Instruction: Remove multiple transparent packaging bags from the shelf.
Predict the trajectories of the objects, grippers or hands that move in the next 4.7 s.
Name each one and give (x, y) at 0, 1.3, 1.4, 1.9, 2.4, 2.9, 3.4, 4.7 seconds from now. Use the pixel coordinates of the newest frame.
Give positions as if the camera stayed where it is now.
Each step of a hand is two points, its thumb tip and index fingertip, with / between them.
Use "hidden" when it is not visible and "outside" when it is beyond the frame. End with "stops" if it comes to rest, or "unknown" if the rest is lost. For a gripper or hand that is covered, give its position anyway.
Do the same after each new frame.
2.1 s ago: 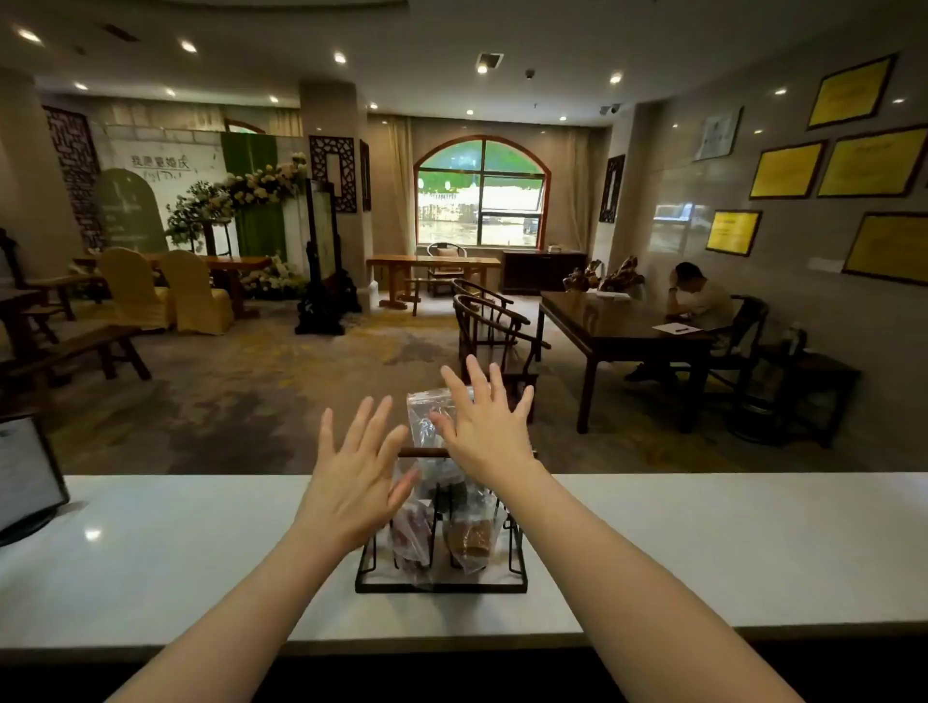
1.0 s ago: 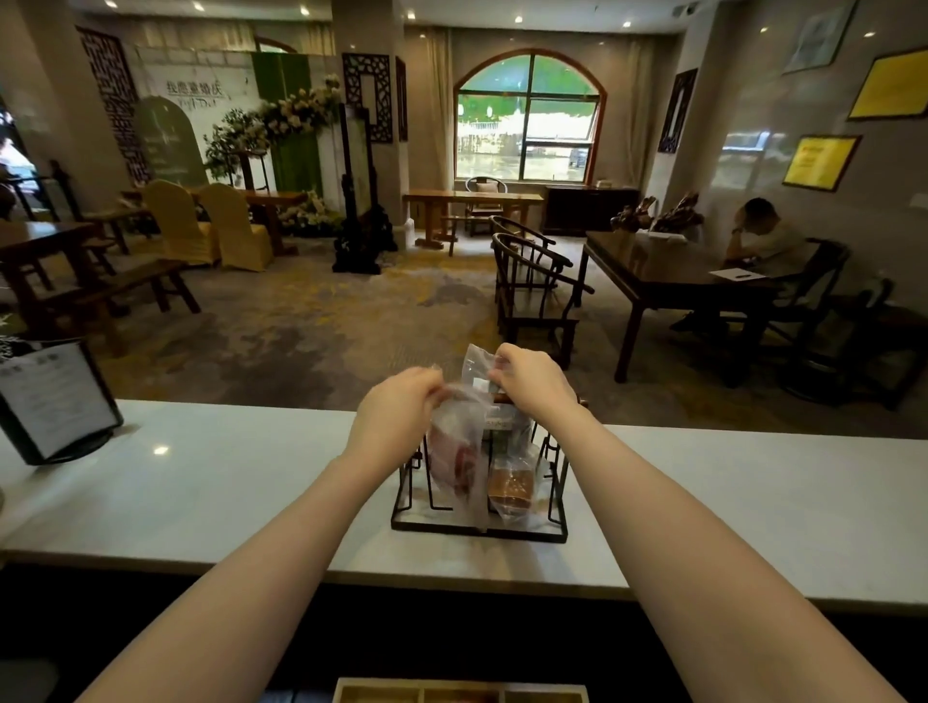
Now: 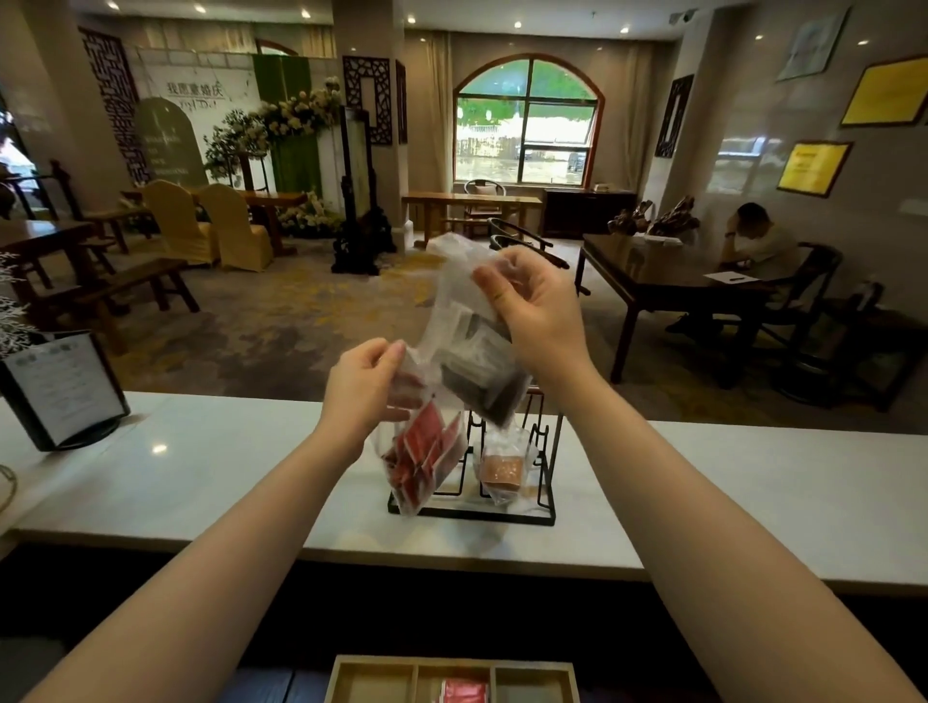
clear zip bag for red tea bags: (420, 439) (371, 507) (376, 504) (387, 512) (383, 505) (377, 503) (377, 508) outside
clear zip bag for green tea bags: (476, 341) (421, 486) (426, 485) (431, 491) (427, 495) (439, 487) (434, 488) outside
clear zip bag for brown tea bags: (503, 465) (502, 441) (500, 442) (504, 434) (497, 433) (495, 436) (540, 509) outside
left hand: (400, 345)/(411, 369) (407, 423)/(435, 411) (408, 418)/(438, 403) (426, 423)/(441, 418) (437, 423)/(442, 432) (442, 416)/(448, 415) (444, 419)/(456, 419) outside
right hand: (474, 269)/(472, 275) (505, 484)/(495, 448) (511, 473)/(498, 448) (511, 418)/(498, 419) (511, 405)/(500, 402) (484, 437)/(478, 443) (622, 424)/(602, 449) outside

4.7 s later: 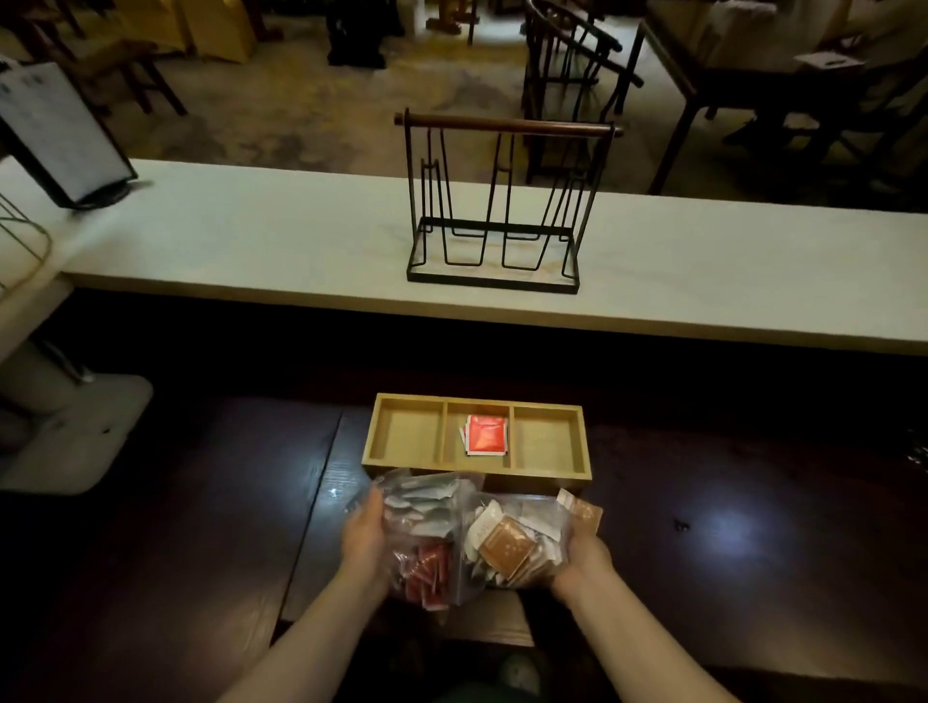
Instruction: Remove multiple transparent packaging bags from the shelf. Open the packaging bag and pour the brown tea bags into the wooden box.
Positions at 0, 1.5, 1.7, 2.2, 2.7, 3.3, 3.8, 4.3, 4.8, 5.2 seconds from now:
clear zip bag for red tea bags: (420, 570) (389, 547) stops
clear zip bag for green tea bags: (420, 507) (472, 500) stops
clear zip bag for brown tea bags: (513, 539) (530, 549) (510, 544) (491, 526) (497, 558) (500, 555) (494, 551) (496, 552) (499, 540) (504, 538)
left hand: (384, 488)/(404, 504) (499, 535)/(511, 544) (495, 535)/(503, 541) (505, 543)/(505, 547) (506, 539)/(498, 551) (503, 525)/(499, 539) (498, 514)/(495, 533) (491, 510)/(488, 533) (466, 514)/(466, 531) (470, 509)/(464, 523)
right hand: (560, 521)/(546, 525) (552, 517)/(544, 524) (554, 520)/(557, 517) (484, 552)/(483, 503) (510, 540)/(498, 523) (508, 529)/(496, 512) (496, 519)/(484, 506) (490, 522)/(491, 523) (541, 507)/(539, 509) (527, 494)/(531, 472)

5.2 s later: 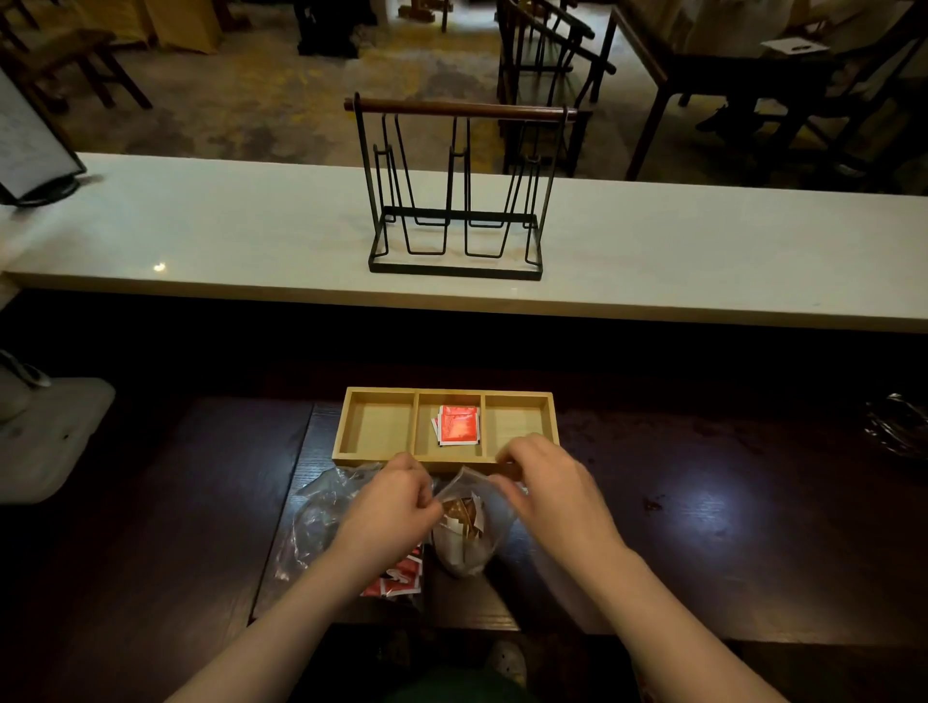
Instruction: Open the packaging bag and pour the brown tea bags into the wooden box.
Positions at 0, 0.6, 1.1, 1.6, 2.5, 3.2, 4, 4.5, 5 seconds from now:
clear zip bag for green tea bags: (348, 490) (348, 490) (348, 490) (348, 490) (348, 490) (348, 490) (348, 490) (348, 490) (386, 497)
clear zip bag for brown tea bags: (467, 523) (436, 479) (426, 403) (462, 391) (496, 376) (510, 361) (512, 363) (641, 419) (627, 456)
left hand: (435, 497)/(427, 511) (401, 459)/(435, 478) (371, 369)/(376, 400) (408, 345)/(394, 368) (446, 293)/(439, 319) (487, 284)/(476, 308) (464, 306)/(454, 318) (377, 442)/(378, 447) (331, 485)/(316, 513)
right hand: (488, 479)/(492, 458) (439, 428)/(444, 427) (494, 366)/(486, 355) (527, 375)/(524, 371) (544, 375)/(542, 372) (555, 374)/(553, 371) (584, 385)/(582, 388) (689, 450)/(687, 449) (656, 496)/(671, 482)

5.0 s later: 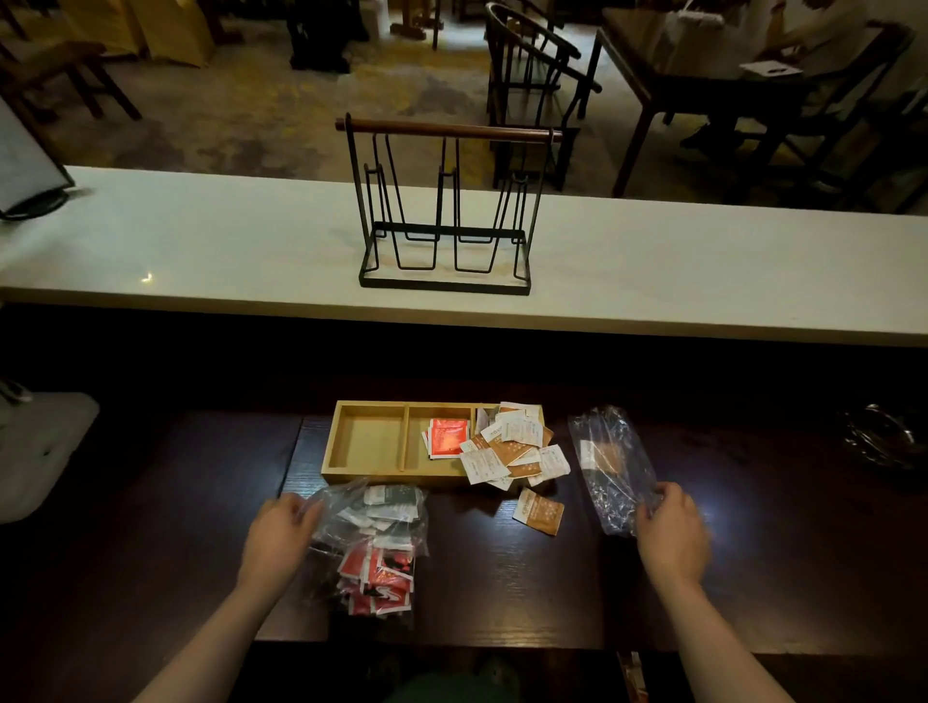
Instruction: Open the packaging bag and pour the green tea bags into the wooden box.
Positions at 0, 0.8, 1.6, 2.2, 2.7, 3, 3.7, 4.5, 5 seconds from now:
clear zip bag for green tea bags: (374, 516) (433, 529) (427, 542) (438, 546) (439, 544) (436, 544) (451, 505) (424, 475) (380, 436)
left hand: (320, 501)/(304, 530) (419, 501)/(415, 509) (423, 492)/(429, 511) (426, 493)/(421, 515) (428, 487)/(430, 509) (428, 489)/(424, 507) (416, 476)/(403, 499) (375, 478)/(402, 497) (314, 429)/(323, 451)
right hand: (644, 509)/(658, 494) (412, 463)/(417, 466) (408, 510)/(406, 471) (430, 493)/(419, 480) (430, 493)/(418, 484) (430, 494)/(422, 487) (497, 457)/(492, 446) (400, 400)/(399, 400) (435, 380)/(432, 379)

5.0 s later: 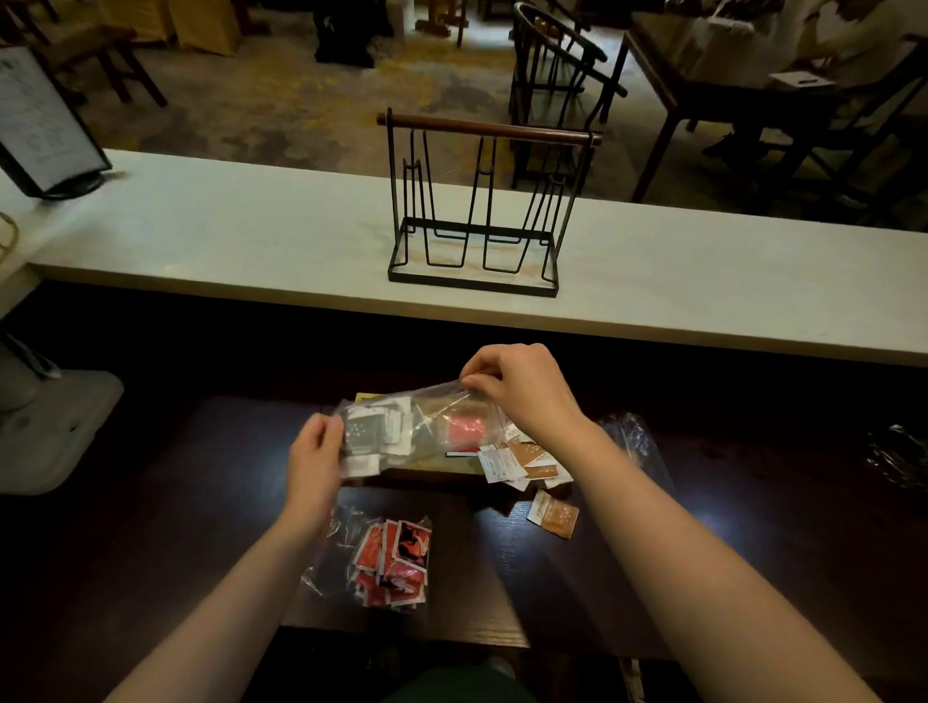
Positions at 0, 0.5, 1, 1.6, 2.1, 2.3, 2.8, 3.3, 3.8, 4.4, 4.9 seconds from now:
clear zip bag for green tea bags: (406, 429) (340, 399) (350, 392) (362, 395) (357, 377) (358, 372) (506, 393) (632, 458) (622, 469) stops
small bunch of green tea bags: hidden hidden (448, 447) (448, 447) (448, 447) (448, 447) (448, 447) (448, 447) (466, 443) (388, 420) (390, 426)
left hand: (339, 419)/(348, 441) (272, 355)/(275, 379) (304, 341)/(296, 362) (332, 336)/(317, 352) (324, 327)/(306, 342) (317, 323)/(303, 339) (420, 421)/(418, 420) (452, 444)/(447, 422) (458, 451)/(451, 438) (370, 423)/(377, 400) (401, 462)/(387, 415)
right hand: (463, 377)/(459, 376) (417, 402)/(414, 400) (414, 413)/(410, 408) (418, 414)/(411, 410) (415, 409)/(408, 404) (423, 400)/(416, 396) (581, 406)/(579, 409) (641, 484)/(645, 483) (602, 502)/(601, 486) (548, 487)/(539, 470) (490, 535)/(475, 524)

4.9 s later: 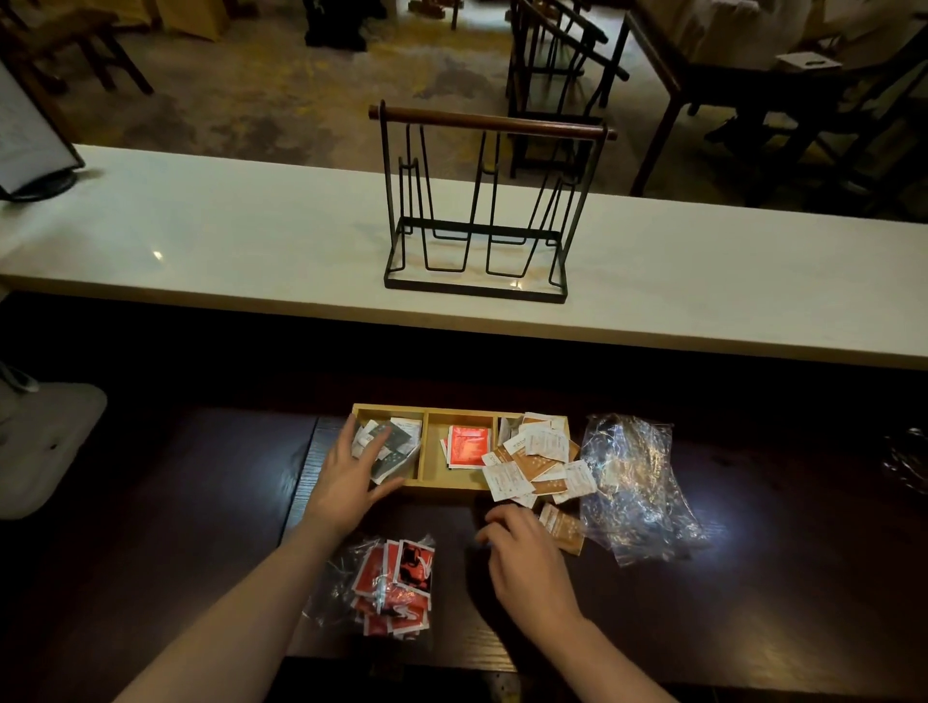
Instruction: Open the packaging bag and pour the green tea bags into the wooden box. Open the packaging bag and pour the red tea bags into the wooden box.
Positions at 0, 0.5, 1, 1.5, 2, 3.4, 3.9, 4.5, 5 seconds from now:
clear zip bag for red tea bags: (380, 586) (380, 586) (380, 584) (393, 580) (415, 578) (434, 593) (438, 599) (439, 589) (434, 574)
left hand: (401, 478)/(386, 428) (386, 465)/(407, 417) (324, 513)/(314, 524) (387, 530)/(403, 530) (425, 506)/(434, 528) (447, 531)/(443, 549) (438, 523)/(437, 539) (439, 521)/(434, 536) (383, 524)/(383, 520)
right hand: (497, 559)/(481, 547) (461, 561)/(447, 547) (412, 571)/(429, 543) (406, 527)/(405, 515) (414, 539)/(411, 493) (439, 536)/(430, 529) (420, 551)/(429, 520) (442, 524)/(439, 521) (494, 495)/(484, 489)

